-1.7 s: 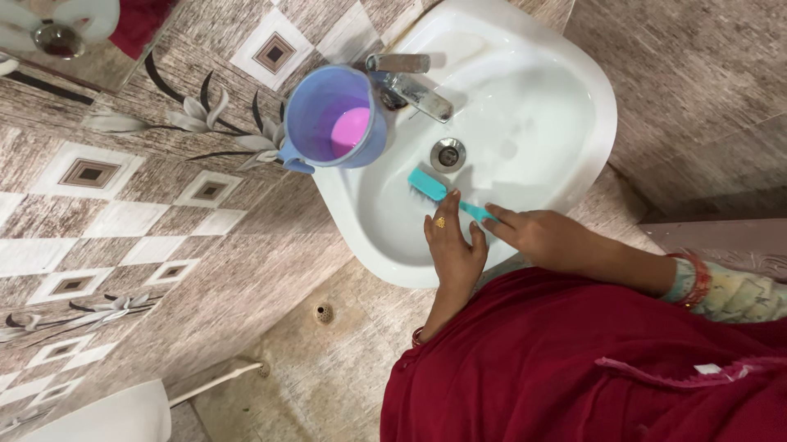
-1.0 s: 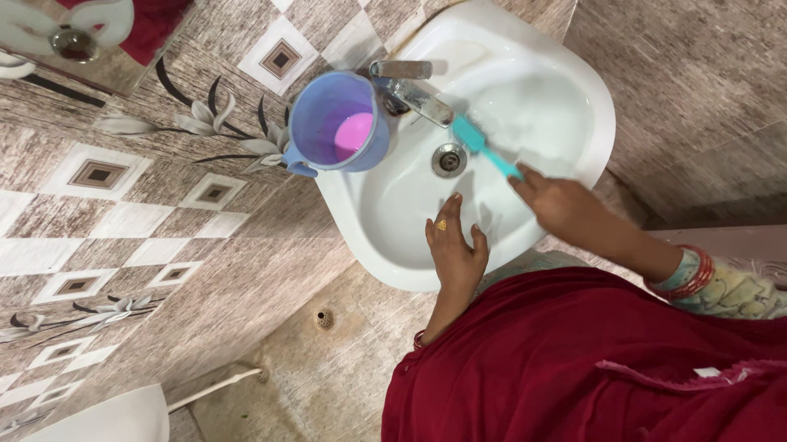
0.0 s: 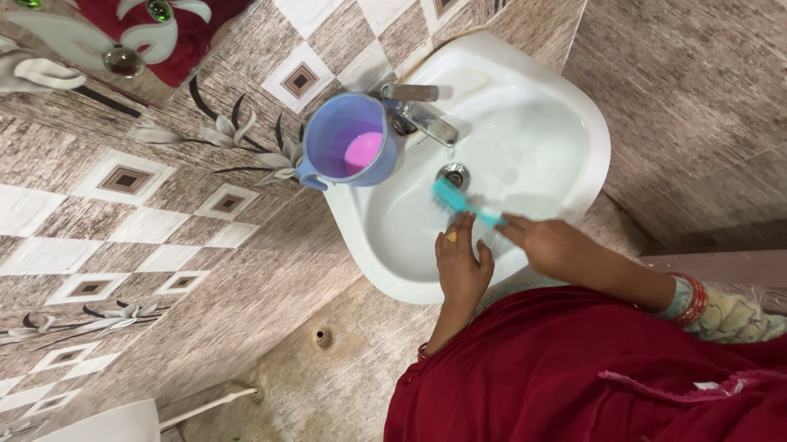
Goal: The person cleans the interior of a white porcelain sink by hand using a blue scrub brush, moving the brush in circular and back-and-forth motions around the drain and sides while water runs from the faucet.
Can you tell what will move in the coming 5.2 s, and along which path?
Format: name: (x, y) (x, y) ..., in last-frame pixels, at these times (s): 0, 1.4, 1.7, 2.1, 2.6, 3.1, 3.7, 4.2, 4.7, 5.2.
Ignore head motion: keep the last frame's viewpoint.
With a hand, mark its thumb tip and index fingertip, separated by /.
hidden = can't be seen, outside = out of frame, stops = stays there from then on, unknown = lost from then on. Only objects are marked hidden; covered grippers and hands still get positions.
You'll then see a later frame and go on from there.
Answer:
turquoise hand scrub brush: (477, 212) (471, 224) (496, 173) (494, 178) (495, 176) (500, 174) (499, 174) (492, 187) (488, 187) (479, 205)
right hand: (533, 238)/(498, 217) (526, 239)/(493, 223) (539, 212)/(512, 190) (539, 209)/(513, 189) (538, 207)/(512, 186) (542, 211)/(519, 189) (544, 212)/(522, 188) (539, 211)/(517, 195) (534, 218)/(508, 199) (524, 232)/(500, 212)

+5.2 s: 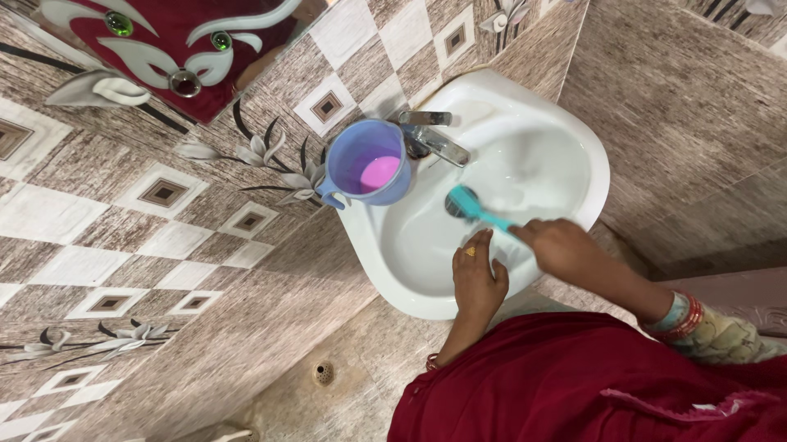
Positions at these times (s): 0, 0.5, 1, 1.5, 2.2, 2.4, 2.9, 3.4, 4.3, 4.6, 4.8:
turquoise hand scrub brush: (492, 220) (484, 236) (484, 241) (501, 236) (502, 197) (491, 233) (520, 224) (522, 228) (517, 225) (520, 192) (508, 245)
left hand: (494, 263)/(488, 231) (495, 265)/(489, 231) (497, 261)/(481, 227) (495, 260)/(475, 230) (487, 257)/(469, 231) (484, 256)/(468, 230) stops
right hand: (537, 243)/(513, 226) (532, 260)/(501, 242) (539, 258)/(506, 243) (570, 248)/(528, 233) (546, 208)/(516, 197) (548, 248)/(507, 238) (570, 246)/(535, 235) (571, 239)/(540, 231) (564, 232)/(532, 225) (560, 217)/(536, 207) (569, 245)/(529, 237)

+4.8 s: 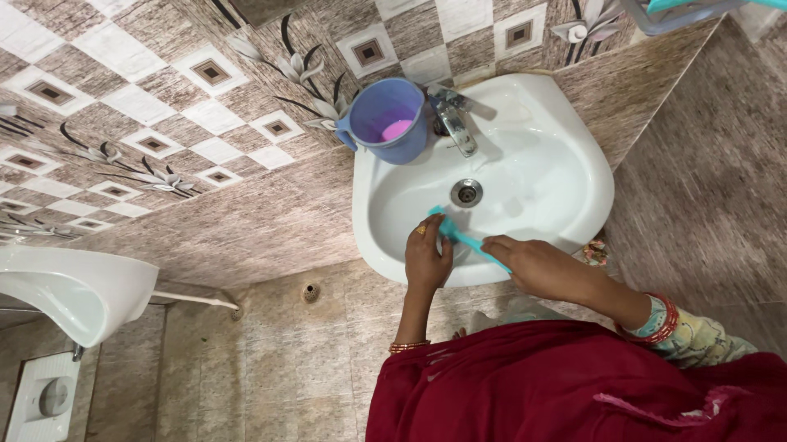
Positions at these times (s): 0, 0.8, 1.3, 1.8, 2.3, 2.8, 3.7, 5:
turquoise hand scrub brush: (469, 241) (495, 216) (486, 226) (474, 230) (472, 231) (482, 223) (491, 214) (476, 220)
left hand: (444, 239)/(441, 216) (443, 240)/(441, 217) (444, 242)/(441, 218) (444, 240)/(442, 218) (443, 242)/(441, 218) (443, 243)/(440, 218) (442, 241)/(440, 218) (474, 253)/(468, 219)
right hand: (520, 265)/(490, 242) (523, 249)/(504, 228) (529, 255)/(503, 234) (515, 269)/(496, 238) (518, 261)/(494, 238) (526, 254)/(502, 229) (532, 249)/(509, 223) (509, 251)/(498, 232)

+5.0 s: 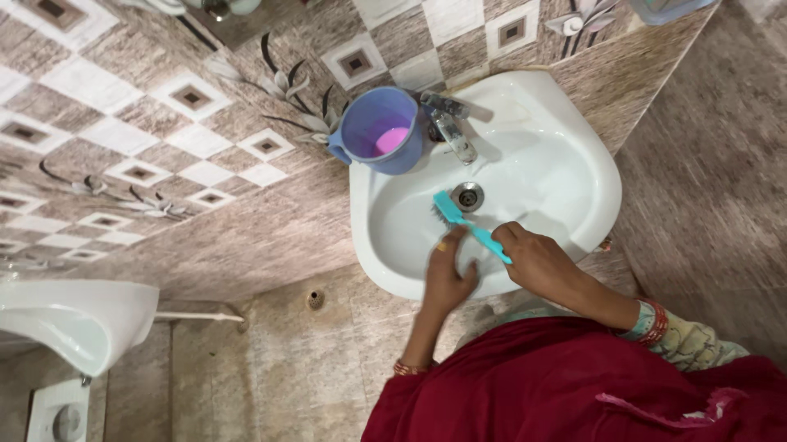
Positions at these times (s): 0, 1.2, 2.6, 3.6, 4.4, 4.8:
turquoise hand scrub brush: (472, 227) (493, 226) (481, 238) (478, 245) (480, 232) (478, 223)
left hand: (473, 261)/(465, 227) (519, 270)/(513, 231) (507, 284)/(498, 238) (497, 293)/(492, 247) (507, 281)/(496, 236) (503, 265)/(489, 218)
right hand: (508, 257)/(496, 238) (537, 278)/(511, 238) (529, 281)/(502, 244) (520, 290)/(498, 250) (527, 281)/(501, 243) (519, 267)/(494, 231)

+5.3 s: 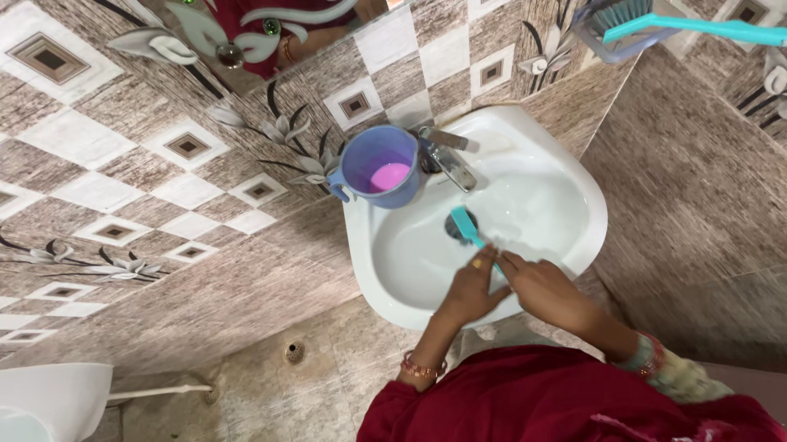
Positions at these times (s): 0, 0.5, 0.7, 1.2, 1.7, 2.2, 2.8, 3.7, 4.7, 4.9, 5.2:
turquoise hand scrub brush: (482, 247) (482, 253) (471, 259) (468, 241) (466, 234) (468, 235) (481, 256) (475, 250) (457, 250) stops
left hand: (512, 287)/(493, 245) (512, 295)/(494, 254) (502, 304)/(484, 257) (499, 290)/(480, 246) (500, 283)/(478, 237) (498, 283)/(477, 239) (509, 305)/(493, 257) (501, 296)/(486, 247) (467, 270)/(457, 244) (467, 262)/(460, 251) (473, 268)/(461, 254)
right hand: (528, 286)/(499, 252) (538, 292)/(505, 261) (527, 287)/(491, 257) (516, 277)/(488, 247) (508, 276)/(486, 245) (507, 282)/(486, 253) (529, 296)/(505, 266) (525, 291)/(495, 255) (464, 295)/(467, 264) (468, 281)/(469, 250) (493, 244)/(498, 224)

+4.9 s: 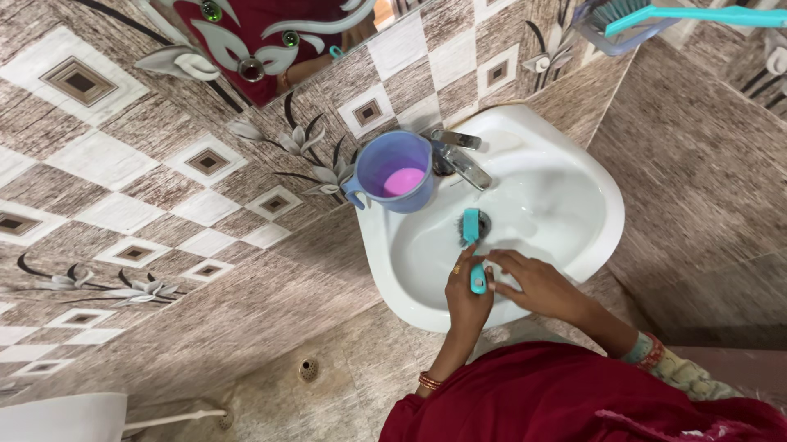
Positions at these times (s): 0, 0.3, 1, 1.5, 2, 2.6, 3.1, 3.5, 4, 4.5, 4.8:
turquoise hand scrub brush: (475, 252) (477, 253) (450, 257) (472, 259) (466, 260) (500, 256) (512, 263) (491, 254) (500, 264) (482, 261) (488, 258)
left hand: (490, 267)/(481, 256) (496, 273)/(482, 260) (466, 274)/(458, 261) (489, 281)/(478, 265) (484, 286)/(474, 269) (505, 283)/(497, 267) (516, 297)/(508, 277) (504, 280)/(494, 262) (508, 293)/(501, 275) (492, 288)/(483, 271) (497, 285)/(487, 268)
right hand: (492, 287)/(489, 255) (513, 248)/(515, 227) (516, 252)/(514, 238) (526, 260)/(522, 248) (529, 265)/(524, 253) (529, 267)/(524, 256) (529, 268)/(523, 257) (529, 265)/(524, 256) (531, 206)/(520, 192) (471, 142)/(463, 123) (468, 131)/(458, 115)

